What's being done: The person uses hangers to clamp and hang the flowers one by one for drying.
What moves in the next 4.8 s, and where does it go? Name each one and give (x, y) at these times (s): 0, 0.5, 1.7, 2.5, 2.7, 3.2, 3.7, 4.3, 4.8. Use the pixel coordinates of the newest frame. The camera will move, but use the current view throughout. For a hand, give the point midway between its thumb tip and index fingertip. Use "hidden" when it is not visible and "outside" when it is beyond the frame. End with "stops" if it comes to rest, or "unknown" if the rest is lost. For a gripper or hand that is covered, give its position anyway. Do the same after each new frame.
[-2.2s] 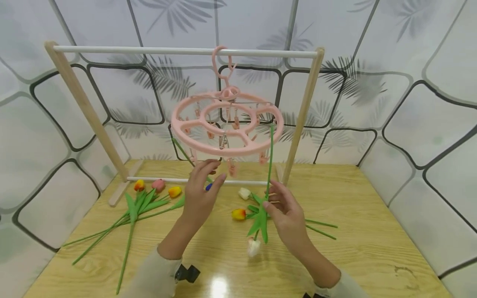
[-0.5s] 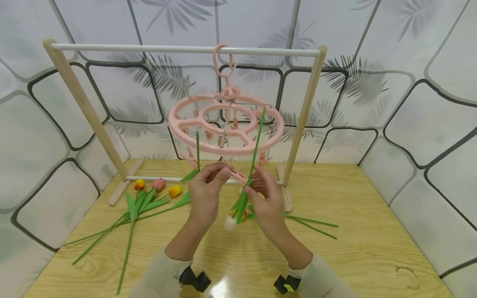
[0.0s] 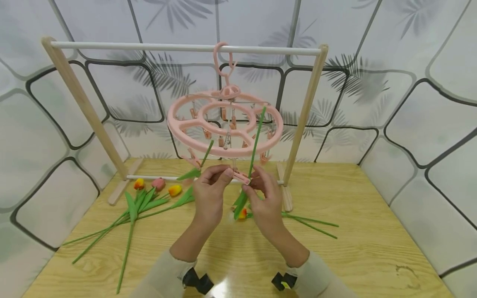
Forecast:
white tulip: (250, 175) (252, 174) (244, 174) (237, 178) stops
left hand: (231, 169) (232, 171) (231, 169) (229, 171) (231, 169) (237, 156) (233, 155) (231, 157) (225, 156)
right hand: (247, 176) (248, 175) (251, 174) (254, 174) (255, 177) (274, 189) (291, 202) (294, 214) (297, 213)

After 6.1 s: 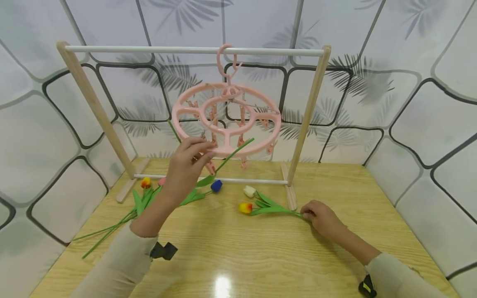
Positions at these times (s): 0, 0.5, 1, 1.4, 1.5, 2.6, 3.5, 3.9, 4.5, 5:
red and yellow tulip: (290, 211) (287, 210) (282, 207) (269, 211) (267, 210) (271, 203) (273, 184) (274, 184) (277, 184) (282, 184)
left hand: (215, 151) (209, 151) (226, 182) (259, 208) (263, 209) (269, 207) (272, 187) (272, 188) stops
right hand: (302, 215) (299, 213) (291, 212) (277, 213) (275, 213) (281, 197) (269, 195) (268, 195) (271, 193) (276, 189)

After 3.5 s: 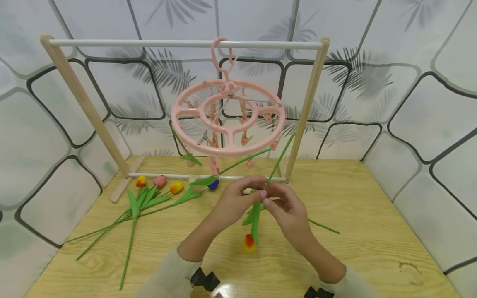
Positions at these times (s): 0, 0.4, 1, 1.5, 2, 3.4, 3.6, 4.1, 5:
red and yellow tulip: (267, 187) (268, 186) (271, 187) (276, 187) (278, 188) (281, 187) (280, 187) stops
left hand: (268, 187) (268, 188) (270, 188) (270, 191) (271, 195) (226, 152) (224, 152) (215, 149) (199, 147)
right hand: (265, 195) (264, 195) (267, 193) (272, 188) (276, 187) (279, 186) (278, 187) stops

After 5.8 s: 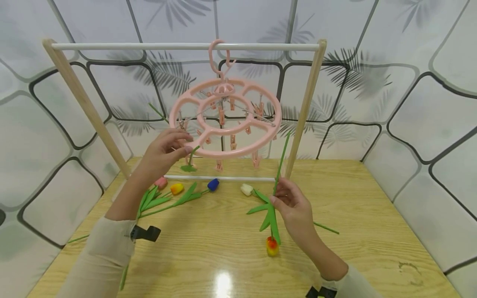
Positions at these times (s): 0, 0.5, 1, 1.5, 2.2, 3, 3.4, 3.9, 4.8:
red and yellow tulip: (276, 189) (273, 187) (273, 187) (273, 187) (273, 187) (270, 187) (265, 184) (258, 180) (261, 177)
left hand: (192, 144) (181, 161) (221, 180) (232, 169) (233, 167) (234, 169) (236, 169) (238, 170) (240, 172)
right hand: (272, 189) (270, 188) (270, 189) (271, 189) (269, 189) (267, 190) (264, 183) (257, 177) (260, 175)

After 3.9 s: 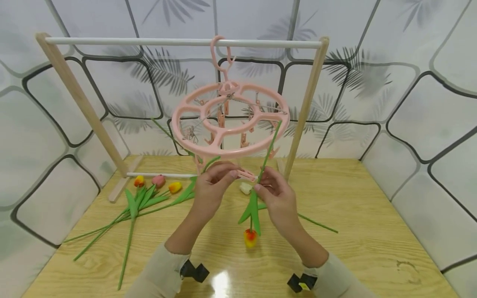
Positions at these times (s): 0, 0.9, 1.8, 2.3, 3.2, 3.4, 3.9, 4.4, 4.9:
red and yellow tulip: (259, 181) (261, 178) (262, 175) (262, 176) (262, 174) (262, 174) (259, 172) (251, 175) (245, 173)
left hand: (238, 171) (241, 173) (241, 172) (244, 172) (247, 176) (247, 175) (245, 173) stops
right hand: (257, 178) (261, 176) (266, 170) stops

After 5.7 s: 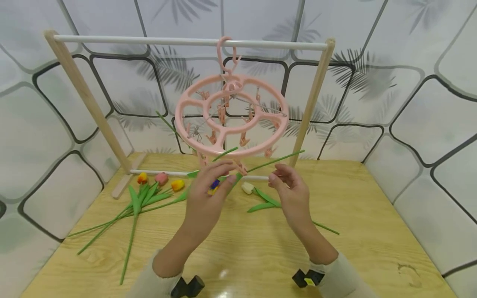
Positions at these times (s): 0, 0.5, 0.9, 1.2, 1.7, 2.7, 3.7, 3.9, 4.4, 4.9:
white tulip: (283, 209) (283, 209) (283, 209) (283, 209) (283, 209) (286, 210) (282, 212) (279, 214) (268, 224) (261, 218)
left hand: (236, 174) (207, 152) (212, 154) (214, 155) (214, 155) (200, 149) (194, 158) (209, 181) (248, 218) (259, 218)
right hand: (272, 171) (293, 185) (298, 196) (299, 204) (300, 213) (302, 219) (302, 219) (299, 220) (287, 225) (276, 219)

